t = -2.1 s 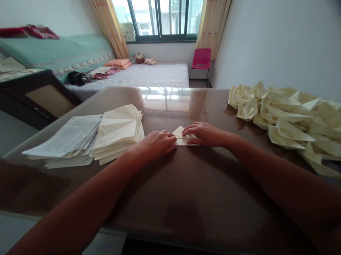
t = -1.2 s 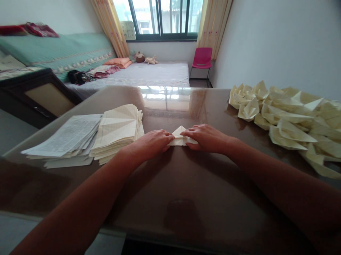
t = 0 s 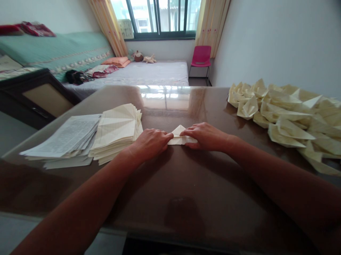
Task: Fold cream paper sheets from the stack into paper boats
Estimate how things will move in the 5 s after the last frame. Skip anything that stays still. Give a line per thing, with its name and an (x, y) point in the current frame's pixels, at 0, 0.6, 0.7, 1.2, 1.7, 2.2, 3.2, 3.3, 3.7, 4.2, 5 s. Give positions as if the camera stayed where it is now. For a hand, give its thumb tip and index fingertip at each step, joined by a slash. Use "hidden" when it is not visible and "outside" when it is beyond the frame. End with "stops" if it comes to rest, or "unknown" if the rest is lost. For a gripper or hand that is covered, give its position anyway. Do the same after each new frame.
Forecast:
folded cream paper: (180, 136) (180, 135) (180, 135) (179, 134) (179, 135) (179, 140) (180, 140) (180, 140) (184, 139) (186, 139) (182, 140)
left hand: (167, 143)/(167, 142) (167, 143)/(168, 142) (167, 142)/(168, 142) (170, 142)/(167, 141) (172, 140)/(169, 140) (171, 146)/(171, 144) (173, 137)/(171, 138) (173, 137)/(171, 137) (178, 144)/(185, 139) (179, 147)/(186, 141) (170, 148)/(170, 146)
right hand: (188, 144)/(181, 137) (188, 144)/(182, 138) (188, 144)/(183, 139) (186, 139)/(185, 140) (183, 144)/(183, 134) (184, 145)/(180, 140) (188, 136)/(192, 137) (188, 136)/(193, 136) (187, 136)/(192, 136) (188, 130)/(191, 131) (190, 140)/(193, 139)

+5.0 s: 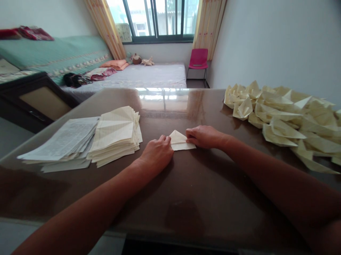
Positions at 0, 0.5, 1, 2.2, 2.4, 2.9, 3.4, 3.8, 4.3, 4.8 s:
folded cream paper: (180, 142) (177, 141) (178, 140) (182, 131) (183, 127) (177, 144) (177, 144) (180, 145) (178, 145) (187, 142)
left hand: (167, 149)/(168, 148) (166, 149)/(168, 147) (175, 149)/(177, 144) (179, 139)/(181, 134) (179, 134)/(180, 133) (173, 138)/(174, 141) (170, 141)/(170, 140) (172, 145)/(174, 145) (167, 156)/(172, 154) (179, 150)/(180, 145)
right hand: (187, 141)/(190, 140) (190, 148)/(187, 148) (189, 150)/(187, 150) (183, 129)/(183, 124) (180, 130)/(177, 131) (186, 139)/(178, 142) (185, 141)/(178, 145) (185, 142)/(178, 144) (182, 145)/(170, 143) (192, 131)/(187, 132)

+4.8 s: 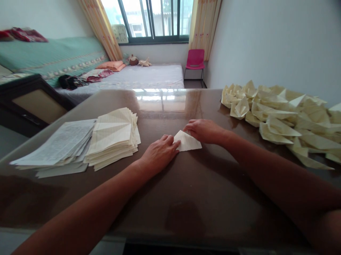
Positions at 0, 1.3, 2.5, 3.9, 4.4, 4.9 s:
folded cream paper: (185, 142) (189, 142) (188, 143) (182, 137) (178, 141) (182, 137)
left hand: (177, 151)/(178, 145) (190, 153)/(192, 140) (189, 154)/(192, 141) (171, 153)/(182, 146) (169, 151)/(168, 147) (172, 142)/(171, 146)
right hand: (190, 132)/(185, 133) (196, 138)/(195, 136) (194, 138)/(192, 139) (187, 145)/(183, 141) (191, 145)/(185, 136) (194, 139)/(195, 143)

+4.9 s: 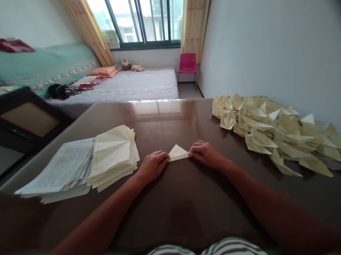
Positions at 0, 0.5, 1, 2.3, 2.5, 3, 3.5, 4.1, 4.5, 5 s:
left hand: (169, 159)/(169, 162) (167, 165)/(164, 161) (166, 156)/(164, 161) (173, 165)/(181, 158) (172, 165)/(181, 158) (170, 167)/(176, 160) (164, 166)/(168, 162) (171, 162)/(170, 162) (171, 160)/(172, 153) (173, 161)/(173, 144)
right hand: (189, 155)/(190, 157) (189, 155)/(191, 157) (188, 153)/(191, 155) (187, 151)/(191, 152) (184, 157)/(180, 153) (187, 165)/(181, 159) (195, 164)/(190, 158) (186, 152)/(186, 148) (186, 152)/(185, 147) (184, 156)/(183, 154)

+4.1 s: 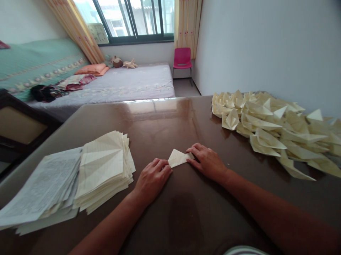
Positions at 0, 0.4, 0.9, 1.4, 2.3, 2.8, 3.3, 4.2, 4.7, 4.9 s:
folded cream paper: (177, 158) (178, 158) (177, 164) (174, 167) (175, 155) (175, 155) (176, 157) (173, 161) (172, 162) (174, 167)
left hand: (172, 172)/(171, 171) (172, 169)/(172, 161) (174, 170)/(173, 151) (174, 168)/(170, 173) (164, 159)/(162, 154) (162, 158)/(164, 156) (163, 159)/(163, 169) (161, 158)/(158, 174) (170, 169)/(170, 151) (171, 170)/(173, 155)
right hand: (188, 159)/(187, 153) (188, 159)/(186, 153) (187, 164)/(185, 161) (185, 162)/(184, 162) (187, 157)/(187, 160) (186, 159)/(186, 161) (186, 158)/(187, 163) (184, 163)/(192, 171) (181, 167)/(186, 178) (181, 168)/(183, 169)

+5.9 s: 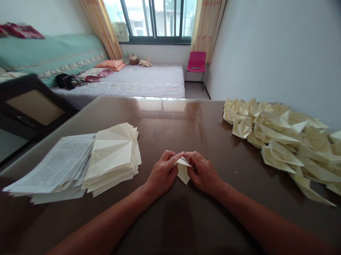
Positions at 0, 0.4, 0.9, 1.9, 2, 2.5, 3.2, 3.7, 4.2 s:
left hand: (177, 166)/(185, 153) (173, 167)/(178, 162) (178, 172)/(179, 174) (178, 172)/(180, 168) (178, 172)/(181, 169) (183, 182)/(191, 174) (184, 182)/(190, 175) (184, 182)/(190, 173) (181, 177)/(185, 171)
right hand: (189, 168)/(183, 159) (192, 165)/(188, 162) (191, 166)/(184, 161) (195, 169)/(190, 170) (195, 169)/(191, 171) (196, 169)/(190, 168) (191, 167)/(183, 158) (190, 170)/(182, 156) (192, 180)/(184, 160)

